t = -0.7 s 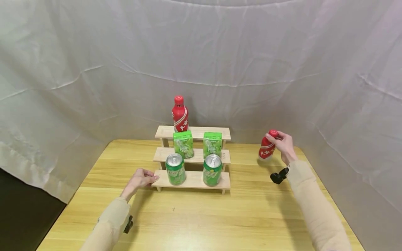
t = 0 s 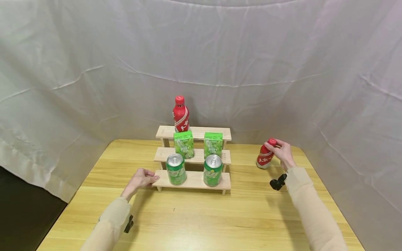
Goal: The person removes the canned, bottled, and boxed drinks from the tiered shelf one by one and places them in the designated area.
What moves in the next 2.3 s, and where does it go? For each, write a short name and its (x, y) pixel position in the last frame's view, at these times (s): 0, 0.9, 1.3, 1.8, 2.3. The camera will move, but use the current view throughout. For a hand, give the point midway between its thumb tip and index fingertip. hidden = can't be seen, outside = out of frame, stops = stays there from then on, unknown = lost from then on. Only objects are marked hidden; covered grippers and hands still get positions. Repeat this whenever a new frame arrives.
right hand: (269, 141) (270, 135) (268, 124) (251, 115) (224, 109)

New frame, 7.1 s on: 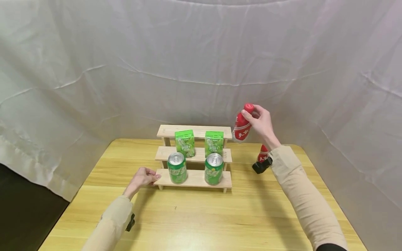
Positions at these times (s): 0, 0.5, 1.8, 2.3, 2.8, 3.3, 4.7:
red drink bottle: (243, 124) (246, 129) (247, 157) stops
right hand: (245, 108) (249, 115) (249, 144) (250, 144) (251, 141) (251, 136) (218, 135)

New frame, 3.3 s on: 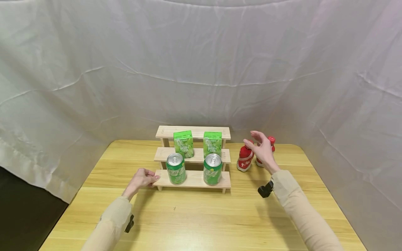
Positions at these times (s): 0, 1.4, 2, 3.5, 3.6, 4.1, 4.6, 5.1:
green juice carton: (212, 144) (212, 144) (212, 144) (232, 139) (236, 139) (262, 144) (275, 151) (276, 160)
right hand: (249, 136) (216, 135) (215, 138) (238, 131) (242, 131) (268, 137) (282, 144) (282, 152)

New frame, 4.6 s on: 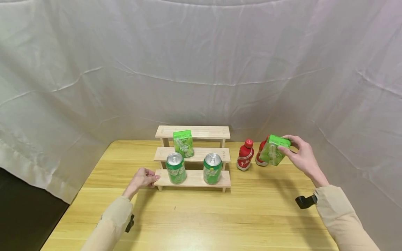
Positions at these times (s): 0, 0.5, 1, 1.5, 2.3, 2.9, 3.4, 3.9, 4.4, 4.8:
green juice carton: (274, 150) (276, 159) (275, 162) (272, 164) (274, 167) stops
right hand: (281, 143) (281, 150) (278, 154) (275, 155) (275, 158) (276, 160) (277, 154) (262, 146) (248, 141) (236, 137)

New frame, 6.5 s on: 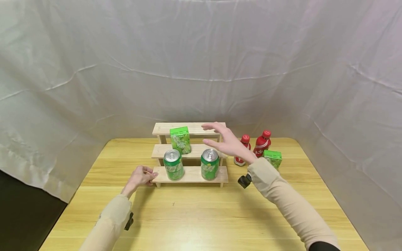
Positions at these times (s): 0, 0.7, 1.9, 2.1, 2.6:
right hand: (204, 134) (191, 134) (183, 132) stops

